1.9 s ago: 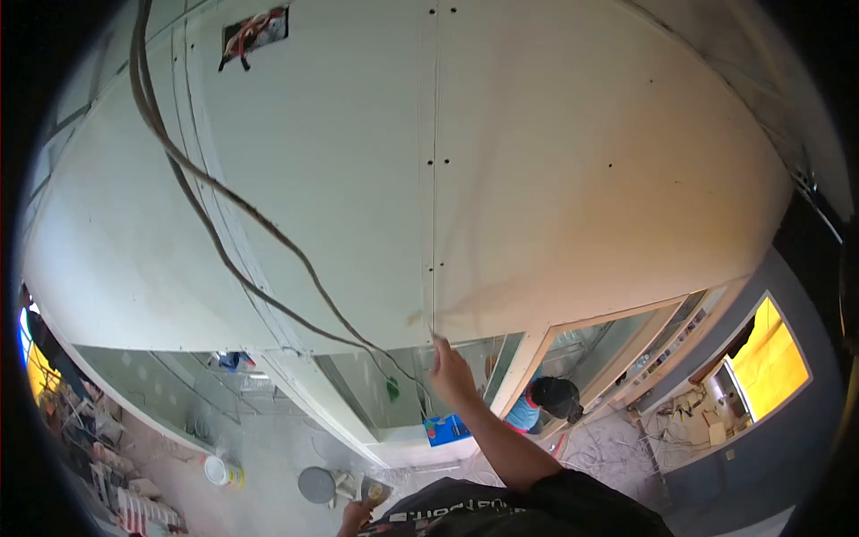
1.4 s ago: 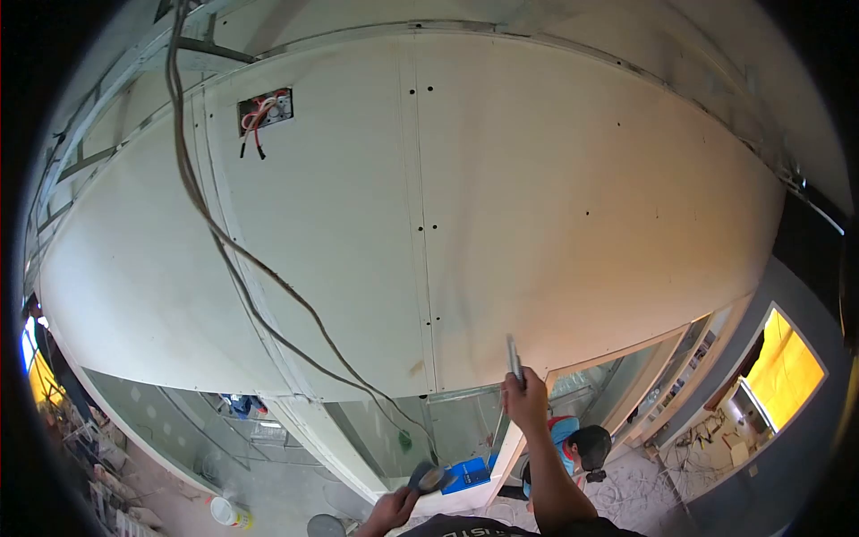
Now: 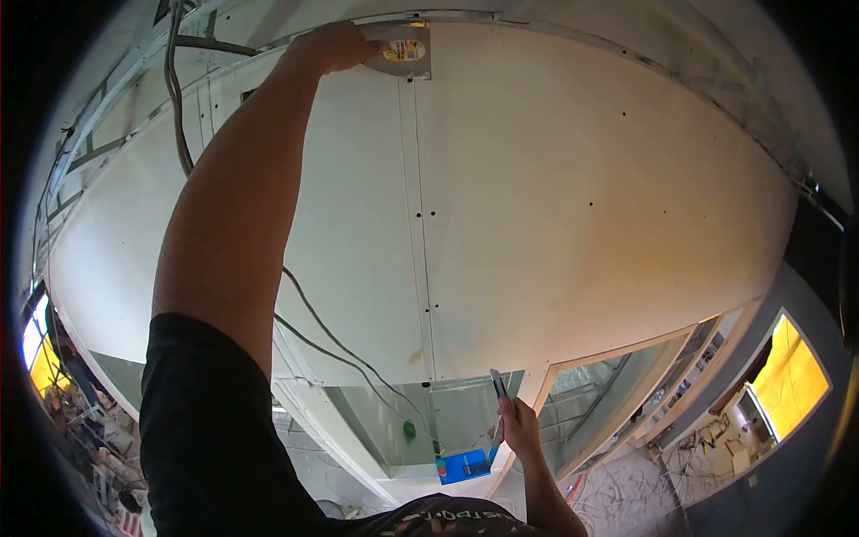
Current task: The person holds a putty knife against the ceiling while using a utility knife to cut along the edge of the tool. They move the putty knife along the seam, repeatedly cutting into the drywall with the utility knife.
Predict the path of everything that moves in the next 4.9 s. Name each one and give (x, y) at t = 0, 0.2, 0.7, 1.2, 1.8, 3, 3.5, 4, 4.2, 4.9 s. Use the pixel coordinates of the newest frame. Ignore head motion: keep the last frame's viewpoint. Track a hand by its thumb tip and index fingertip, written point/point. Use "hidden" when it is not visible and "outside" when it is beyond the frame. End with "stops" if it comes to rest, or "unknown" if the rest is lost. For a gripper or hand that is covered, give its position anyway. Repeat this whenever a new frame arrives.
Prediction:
wide putty knife with yellow label: (396, 51) (396, 50) (397, 51) (398, 51) (398, 50) hidden hidden hidden (400, 50) (371, 149)
silver utility knife: (501, 391) (492, 391) (518, 292) (454, 61) (436, 48) hidden hidden hidden (437, 92) (439, 87)
right hand: (502, 400)/(501, 415) (496, 398)/(494, 415) (516, 312)/(525, 285) (456, 82)/(458, 55) (440, 61)/(443, 36) unknown

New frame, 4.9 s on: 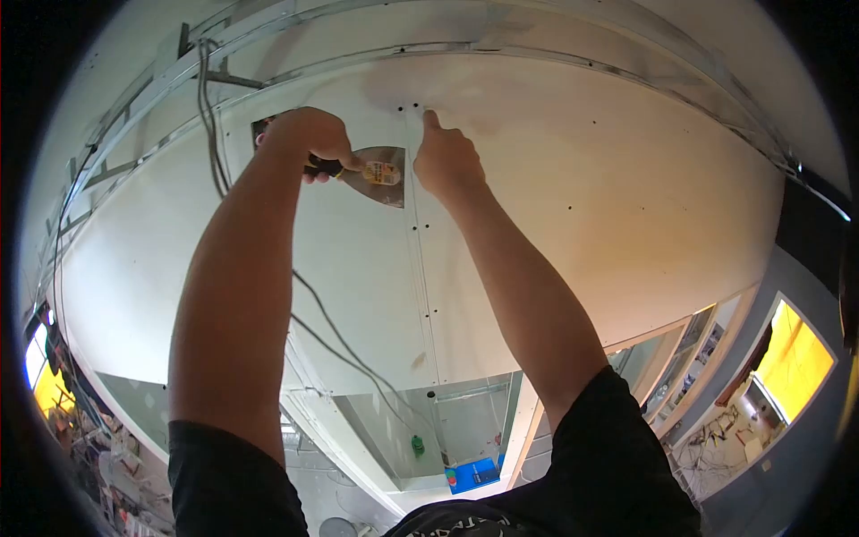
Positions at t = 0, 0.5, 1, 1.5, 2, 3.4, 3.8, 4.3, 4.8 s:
wide putty knife with yellow label: (372, 172) (376, 106) (386, 89) stops
silver utility knife: (425, 115) (455, 112) (458, 124) (438, 117) (427, 80) (431, 119) (424, 111) (421, 115) (425, 128)
left hand: (362, 167)/(326, 174) (366, 101)/(343, 113) (377, 86)/(352, 98) (381, 79)/(350, 95) (382, 79)/(350, 97) (375, 83)/(352, 83) unknown
right hand: (432, 144)/(432, 121) (452, 134)/(458, 104) (460, 146)/(465, 122) (436, 137)/(444, 114) (426, 95)/(431, 71) (432, 140)/(436, 114) (426, 131)/(430, 106) (423, 141)/(427, 113) (427, 163)/(432, 131)

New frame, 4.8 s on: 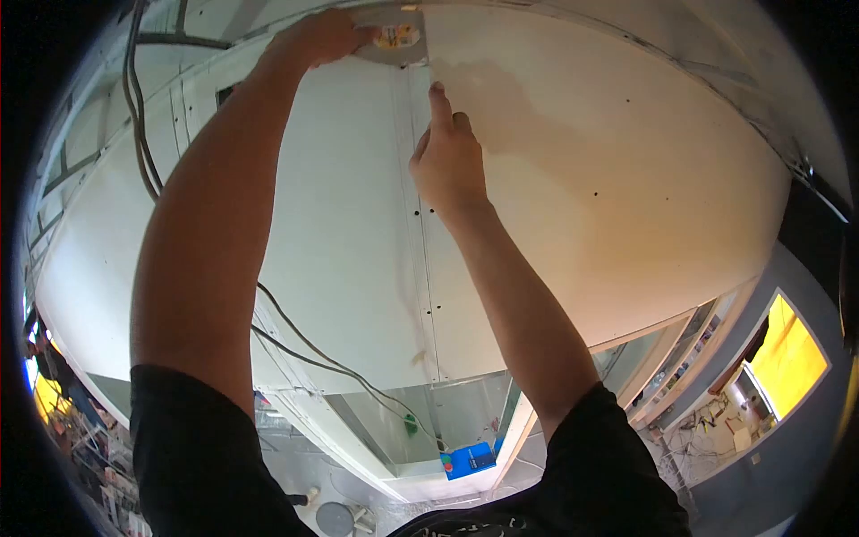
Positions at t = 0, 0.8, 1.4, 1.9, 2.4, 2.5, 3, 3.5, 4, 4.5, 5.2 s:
wide putty knife with yellow label: (389, 36) (397, 124) (394, 95) (392, 72) (393, 72) (392, 71) (393, 72) (392, 72) (392, 73) (395, 84) (393, 72)
silver utility knife: (435, 89) (532, 362) (526, 369) (506, 376) (507, 354) (514, 310) (452, 74) (438, 72) (438, 71) (444, 107) (469, 103)
left hand: (380, 32)/(344, 47) (384, 124)/(353, 137) (386, 93)/(345, 108) (384, 69)/(345, 84) (385, 70)/(344, 85) (384, 69)/(345, 83) (385, 68)/(347, 82) (382, 70)/(348, 80) (381, 66)/(344, 74) (375, 72)/(346, 72) (382, 68)/(343, 79)
right hand: (436, 134)/(444, 93) (531, 380)/(540, 352) (526, 382)/(534, 358) (506, 391)/(510, 366) (503, 364)/(513, 335) (507, 327)/(520, 293) (450, 103)/(458, 70) (436, 100)/(444, 66) (443, 93)/(445, 62) (446, 132)/(447, 106) (468, 130)/(469, 101)

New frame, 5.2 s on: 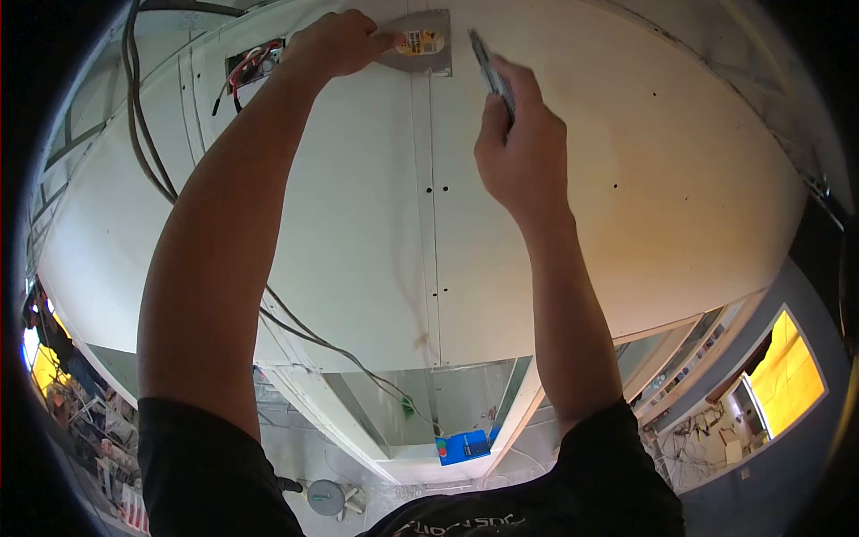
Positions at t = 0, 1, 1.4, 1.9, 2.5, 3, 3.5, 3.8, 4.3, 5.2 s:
wide putty knife with yellow label: (412, 43) (412, 43) (411, 42) (410, 42) (409, 42) (412, 42) (418, 87) (476, 285) (423, 158) (411, 122)
silver utility knife: (493, 75) (464, 49) (481, 51) (463, 54) (452, 47) (466, 102) (523, 326) (544, 405) (541, 402) (503, 410)
right hand: (491, 103)/(493, 74) (463, 71)/(467, 42) (467, 73)/(479, 39) (461, 75)/(469, 44) (452, 75)/(462, 42) (467, 139)/(474, 100) (517, 346)/(538, 310) (538, 416)/(542, 404) (538, 419)/(541, 404) (503, 422)/(508, 411)

